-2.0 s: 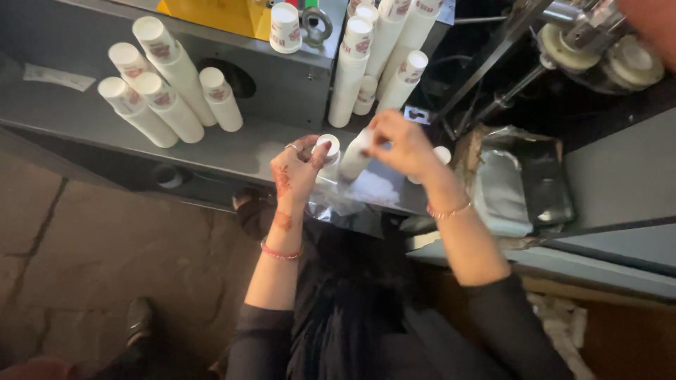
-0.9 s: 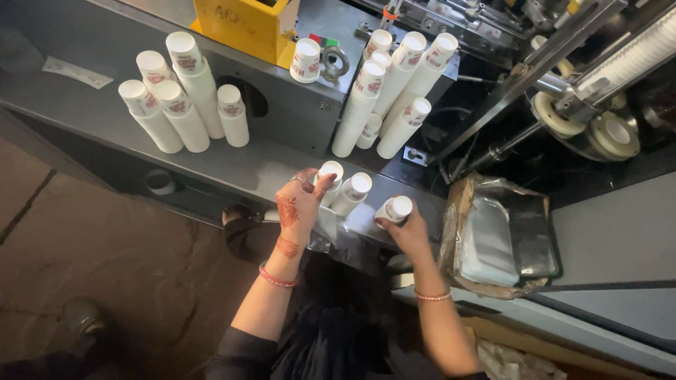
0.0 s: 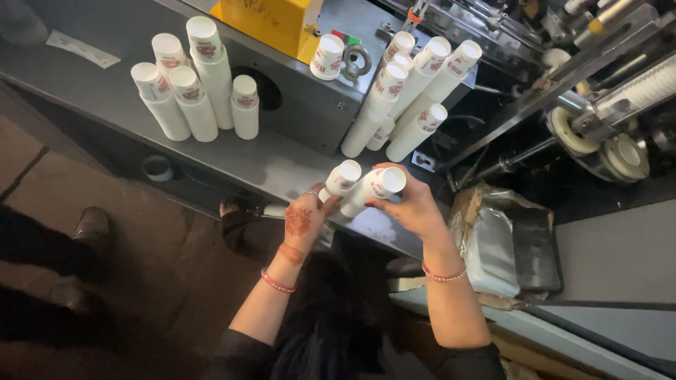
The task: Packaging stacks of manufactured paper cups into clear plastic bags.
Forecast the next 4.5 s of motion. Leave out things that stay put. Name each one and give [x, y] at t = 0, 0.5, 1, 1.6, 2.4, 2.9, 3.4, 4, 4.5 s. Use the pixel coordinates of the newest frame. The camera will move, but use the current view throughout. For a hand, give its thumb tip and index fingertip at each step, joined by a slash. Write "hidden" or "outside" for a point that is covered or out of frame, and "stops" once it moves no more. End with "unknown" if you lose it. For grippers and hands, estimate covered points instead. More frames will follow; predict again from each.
stack of white paper cups: [357, 201] [360, 195] [363, 192] [384, 164] stops
short stack of white paper cups: [382, 184] [384, 180] [427, 179] [416, 204] stops
stack of white paper cups: hidden hidden hidden hidden hidden [364, 230] [391, 189] [390, 180] [393, 181]
clear plastic bag: [325, 234] [348, 256] [350, 255] [346, 240] [298, 257] [331, 246] [340, 258] [347, 250] [355, 243]
left hand: [338, 197]/[324, 185] [359, 203]/[354, 210] [365, 209]/[356, 219] [352, 204]/[351, 207] [282, 228]/[285, 221] [308, 187]/[331, 175] [361, 228]/[349, 205] [353, 210]/[349, 210] [364, 203]/[364, 213]
right hand: [367, 204]/[375, 171] [369, 204]/[377, 173] [398, 195]/[414, 168] [489, 182]/[507, 158] unknown

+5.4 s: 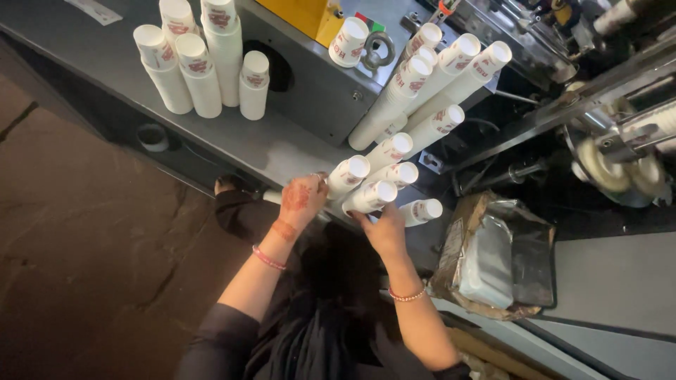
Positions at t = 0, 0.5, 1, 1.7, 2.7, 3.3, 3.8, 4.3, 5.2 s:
stack of white paper cups: [370, 197] [374, 196] [374, 196] [374, 196] [374, 196] [374, 196] [363, 225] [380, 317] hidden
clear plastic bag: [325, 222] [326, 240] [369, 287] [434, 267] [404, 229] [383, 228] [361, 220] [373, 294] hidden
clear plastic bag: hidden hidden hidden hidden [352, 242] [347, 243] [330, 257] stops
left hand: [323, 182]/[325, 176] [334, 201]/[334, 198] [338, 194]/[337, 192] [371, 242]/[374, 236] [371, 197]/[376, 199] [354, 194]/[356, 198] [333, 219]/[331, 218] [382, 270]/[385, 253] [346, 223]/[340, 222]
right hand: [352, 212]/[370, 195] [391, 209]/[403, 196] [361, 259]/[373, 260] [378, 266]/[373, 246] [409, 195]/[409, 190] [393, 191]/[394, 190] [363, 219]/[366, 211] [411, 242]/[411, 243] [397, 184]/[407, 174]

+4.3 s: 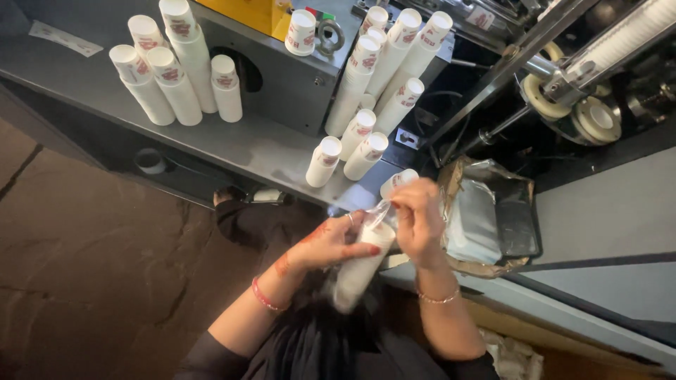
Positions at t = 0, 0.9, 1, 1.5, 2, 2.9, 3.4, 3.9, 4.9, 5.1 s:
stack of white paper cups: [365, 156] [368, 153] [357, 164] [351, 172] [351, 172] [351, 172] [351, 172] [356, 204] [509, 331] hidden
clear plastic bag: [330, 241] [329, 237] [324, 241] [351, 235] [360, 231] [369, 233] [386, 236] [356, 200] [507, 328] hidden
left hand: [371, 237]/[373, 223] [334, 201]/[330, 203] [325, 207]/[321, 208] [349, 197]/[347, 196] [352, 216]/[350, 214] [348, 211]/[350, 204] [363, 225]/[360, 226] [330, 208]/[329, 208] [389, 238]/[389, 233] [391, 243]/[390, 238]
right hand: [391, 204]/[390, 204] [375, 158]/[382, 147] [362, 164]/[371, 153] [352, 239]/[355, 234] [366, 248]/[382, 253] [381, 215]/[376, 219] [370, 198]/[370, 203] [356, 196]/[354, 193] [492, 267]/[489, 263] [475, 213]/[484, 202]

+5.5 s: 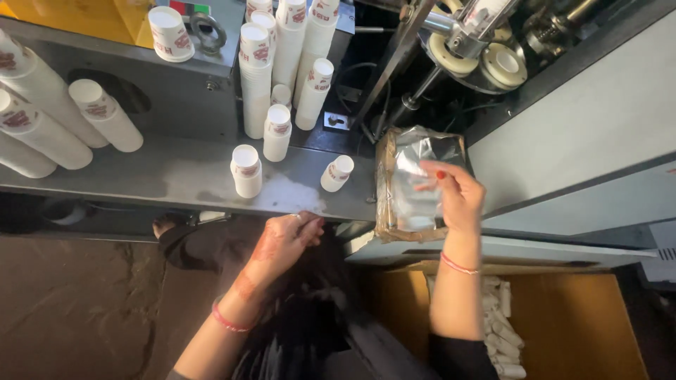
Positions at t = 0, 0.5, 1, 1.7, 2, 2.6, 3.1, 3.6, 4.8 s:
stack of white paper cups: [277, 132] [277, 132] [279, 173] [271, 178] [271, 178] [284, 183] [292, 245] [297, 295] hidden
stack of white paper cups: [106, 116] [106, 116] [106, 116] [106, 116] [106, 116] [106, 116] [106, 116] [106, 116] [275, 197]
clear plastic bag: [420, 174] [316, 234] [297, 270] [304, 247] [312, 245] [286, 130] [291, 255] [298, 299] hidden
left hand: [319, 222]/[323, 220] [276, 198]/[277, 212] [278, 234]/[274, 236] [285, 232]/[290, 234] [301, 241]/[294, 242] [265, 186]/[266, 191] [280, 206]/[279, 199] [299, 252]/[299, 237] [280, 218]/[270, 199]
right hand: [439, 173]/[429, 166] [310, 207]/[300, 207] [286, 165]/[288, 145] [302, 228]/[306, 233] [298, 216]/[301, 219] [290, 166]/[285, 161] [295, 192]/[294, 191] [297, 259]/[300, 243] [274, 213]/[271, 191]

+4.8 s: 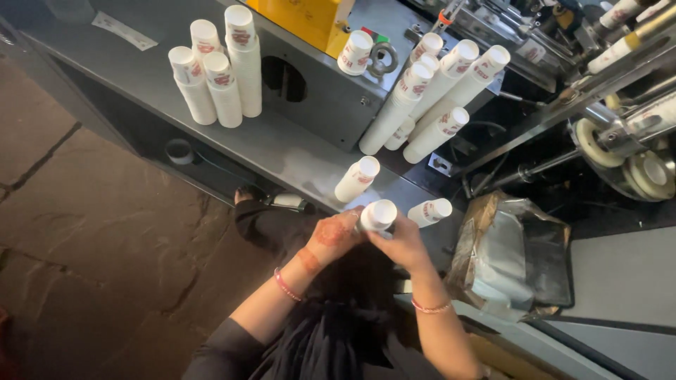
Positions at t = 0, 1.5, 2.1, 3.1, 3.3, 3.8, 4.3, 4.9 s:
stack of white paper cups: [376, 217] [370, 167] stops
stack of white paper cups: [223, 91] [242, 127] [380, 210] [378, 196] [374, 193] [377, 191] [378, 195] [367, 187]
stack of white paper cups: [193, 85] [193, 85] [193, 85] [193, 85] [193, 85] [193, 85] [193, 85] [179, 86]
left hand: [368, 237]/[366, 216] [264, 157]/[240, 143] [385, 224]/[370, 206] [333, 189]/[334, 187] [336, 191]/[341, 186] [375, 209]/[367, 215] [383, 211]/[377, 226] [201, 102]/[178, 100]
right hand: [367, 231]/[371, 210] [394, 229]/[395, 212] [388, 208]/[399, 185] [396, 205]/[403, 180] [393, 204]/[400, 178] [387, 204]/[396, 180] [393, 204]/[402, 182] [431, 219]/[447, 206]

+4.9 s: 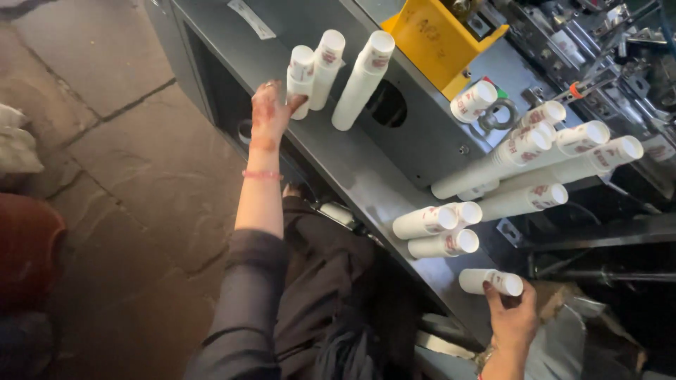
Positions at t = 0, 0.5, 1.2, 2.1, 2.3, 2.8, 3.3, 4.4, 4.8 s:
short stack of white paper cups: [490, 282] [493, 290] [505, 278] [567, 310] [546, 315] [437, 265] [441, 256] hidden hidden
stack of white paper cups: [299, 82] [338, 179] [454, 271] [465, 267] [478, 255] [488, 254] [488, 254] hidden hidden
tall stack of white paper cups: [362, 81] [362, 81] [362, 81] [362, 81] [362, 81] [362, 81] [376, 90] [509, 261] [505, 255]
left hand: [308, 100]/[289, 92] [345, 197]/[331, 184] [428, 282]/[422, 275] [450, 280]/[427, 275] [460, 269]/[441, 266] [381, 200]/[372, 205] [366, 140]/[353, 125] [442, 215]/[434, 200] [438, 226]/[425, 221]
right hand: [486, 284]/[507, 277] [470, 292]/[496, 284] [471, 286]/[493, 263] [514, 300]/[546, 283] [509, 314]/[542, 295] [425, 279]/[441, 261] [454, 296]/[462, 282] [460, 264]/[477, 244] [457, 263]/[477, 244]

